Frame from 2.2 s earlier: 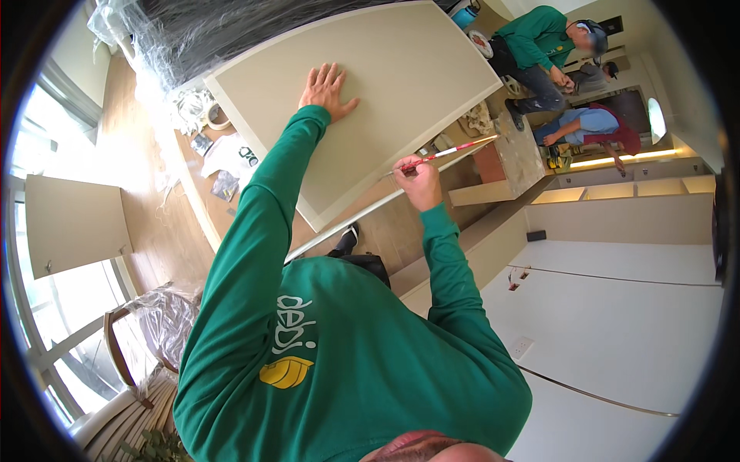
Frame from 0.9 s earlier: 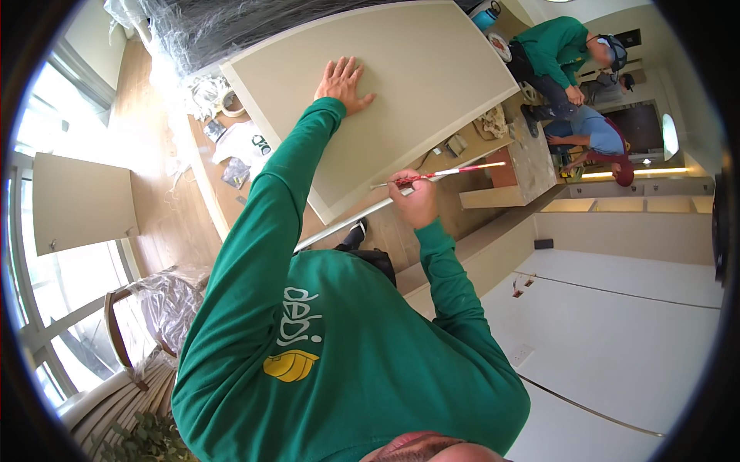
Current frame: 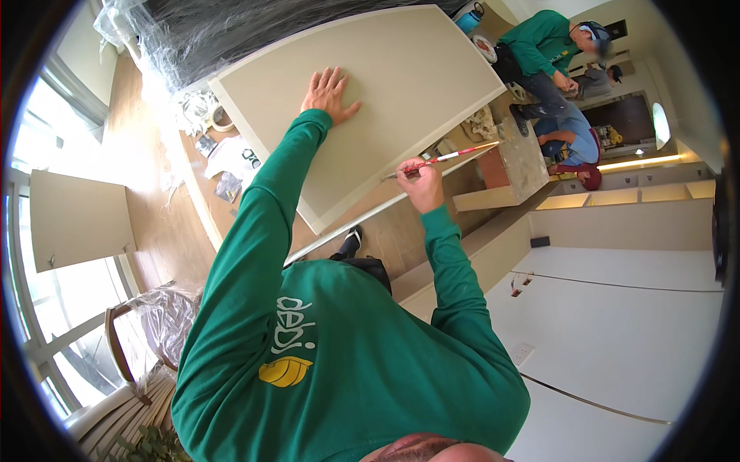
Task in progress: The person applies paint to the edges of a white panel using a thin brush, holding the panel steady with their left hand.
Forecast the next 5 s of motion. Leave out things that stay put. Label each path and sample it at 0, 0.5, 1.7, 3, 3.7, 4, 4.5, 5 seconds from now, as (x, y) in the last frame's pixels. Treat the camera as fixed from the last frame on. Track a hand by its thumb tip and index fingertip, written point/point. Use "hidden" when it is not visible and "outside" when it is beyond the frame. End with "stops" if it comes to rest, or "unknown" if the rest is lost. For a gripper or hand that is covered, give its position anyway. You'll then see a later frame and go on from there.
thin red paintbrush: (442, 158) (439, 175) (430, 177) (486, 178) (472, 153) (458, 149) (482, 176) (444, 192)
right hand: (400, 173)/(402, 171) (394, 181)/(396, 179) (384, 190)/(386, 187) (459, 164)/(461, 162) (450, 150)/(451, 150) (447, 150)/(447, 151) (467, 161)/(467, 160) (425, 194)/(427, 190)

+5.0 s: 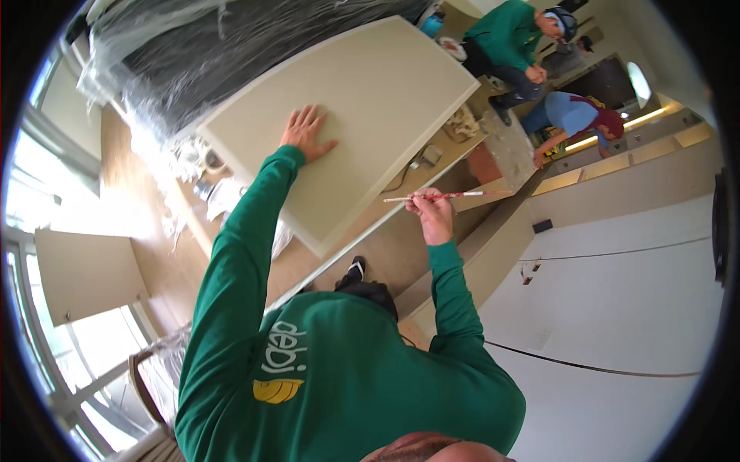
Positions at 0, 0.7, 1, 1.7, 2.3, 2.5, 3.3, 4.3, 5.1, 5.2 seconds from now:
thin red paintbrush: (434, 196) (387, 210) (385, 211) (378, 216) (398, 200) (404, 193) (412, 214) (389, 244) (379, 249) (380, 248)
right hand: (416, 202)/(417, 198) (343, 238)/(345, 234) (343, 240)/(345, 234) (339, 247)/(340, 240) (355, 226)/(358, 221) (362, 218)/(364, 212) (366, 223)/(369, 219) (343, 252)/(344, 246) (338, 259)/(334, 251) (338, 259)/(334, 251)

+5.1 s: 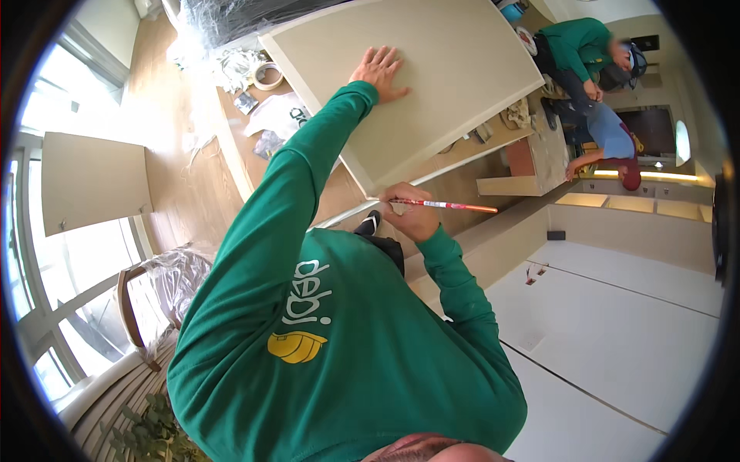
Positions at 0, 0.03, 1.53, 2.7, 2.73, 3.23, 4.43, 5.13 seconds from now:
thin red paintbrush: (432, 204) (433, 204) (445, 173) (498, 272) (499, 273) (525, 271) (518, 133) (491, 118)
right hand: (388, 204)/(386, 195) (388, 204)/(386, 195) (394, 190)/(396, 185) (482, 249)/(484, 250) (485, 251)/(487, 251) (515, 251)/(514, 251) (498, 130)/(496, 130) (474, 127)/(473, 127)

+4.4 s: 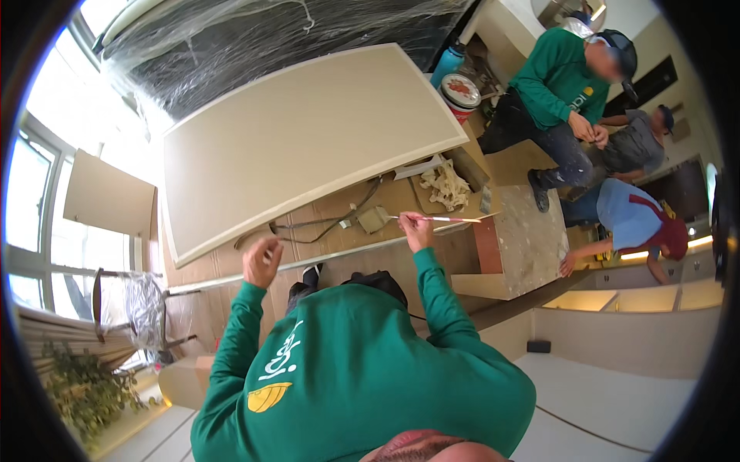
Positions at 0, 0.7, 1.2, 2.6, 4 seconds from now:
thin red paintbrush: (435, 218) (410, 202) (419, 202) (208, 189) (210, 195)
left hand: (280, 248)/(278, 241) (300, 362)/(298, 364) (281, 334)/(283, 336) (251, 370)/(254, 375) (231, 353)/(235, 357)
right hand: (401, 217)/(400, 216) (383, 214)/(383, 214) (394, 210)/(394, 207) (191, 211)/(189, 210) (191, 221)/(190, 220)

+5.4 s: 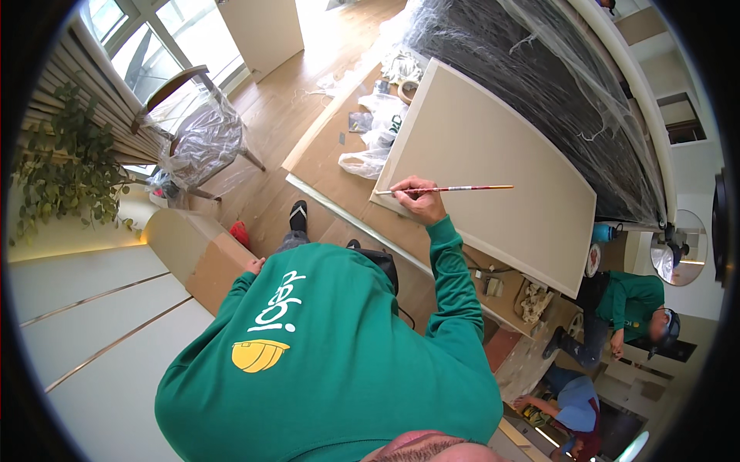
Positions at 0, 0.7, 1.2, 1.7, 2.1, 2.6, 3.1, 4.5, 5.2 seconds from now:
thin red paintbrush: (445, 188) (450, 174) (456, 166) (457, 167) (444, 194) (446, 187) (457, 166) (456, 164) (453, 211)
right hand: (398, 193)/(395, 190) (405, 169)/(402, 167) (413, 161)/(410, 159) (412, 163)/(408, 161) (398, 198)/(394, 196) (399, 187)/(397, 185) (412, 161)/(409, 160) (411, 170)/(408, 167) (410, 202)/(407, 198)

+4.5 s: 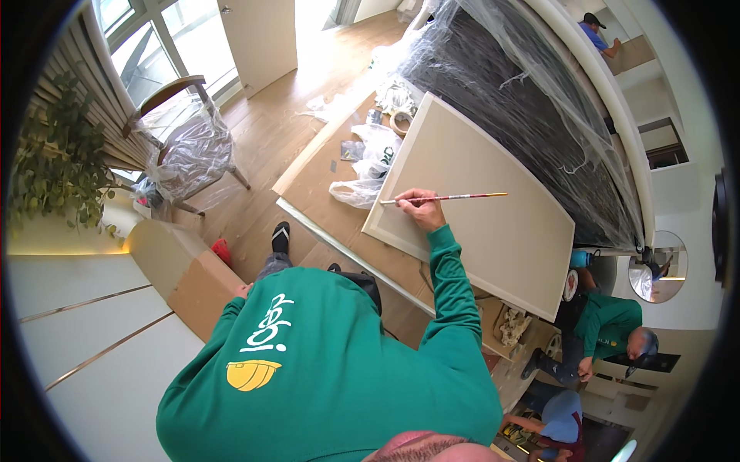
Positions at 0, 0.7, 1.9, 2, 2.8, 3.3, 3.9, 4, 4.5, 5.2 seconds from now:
thin red paintbrush: (444, 198) (440, 243) (477, 337) (478, 336) (486, 357) (502, 288) (465, 162) stops
left hand: (255, 280)/(251, 286) (249, 271)/(246, 272) (289, 254)/(282, 255) (289, 259)/(283, 260) (280, 201)/(281, 201) (327, 170)/(323, 156) stops
right hand: (401, 202)/(397, 199) (400, 234)/(397, 229) (469, 315)/(468, 317) (468, 315)/(467, 317) (490, 337)/(488, 337) (495, 259)/(494, 256) (432, 153)/(432, 150) (433, 151)/(434, 148) (432, 152)/(432, 150) (426, 154)/(425, 152)

